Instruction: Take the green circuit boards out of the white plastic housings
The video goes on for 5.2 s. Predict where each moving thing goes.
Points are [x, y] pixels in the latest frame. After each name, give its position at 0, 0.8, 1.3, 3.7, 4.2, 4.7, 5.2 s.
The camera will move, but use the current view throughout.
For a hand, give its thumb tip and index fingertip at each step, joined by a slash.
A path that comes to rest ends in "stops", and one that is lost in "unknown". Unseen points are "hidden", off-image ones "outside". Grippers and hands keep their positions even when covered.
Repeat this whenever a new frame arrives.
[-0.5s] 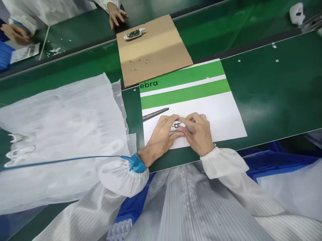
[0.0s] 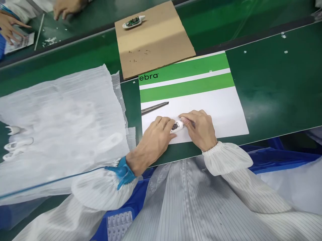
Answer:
white plastic housing: [177, 126] [171, 125] [167, 123] [173, 127] [199, 20] [220, 1] [220, 1]
white plastic housing with green circuit board: [133, 23] [133, 23] [133, 23] [133, 23] [133, 23] [133, 23] [141, 36]
left hand: [175, 131]/[176, 121] [174, 127]/[175, 123] [173, 126]/[175, 120] [183, 127]/[184, 121] [164, 138]/[159, 121] [130, 27]/[126, 22] [145, 37]/[140, 33]
right hand: [183, 117]/[179, 120] [178, 125]/[176, 122] [177, 125]/[173, 121] [180, 132]/[182, 126] [195, 38]/[201, 28] [172, 88]/[170, 83] [175, 82]/[172, 80]

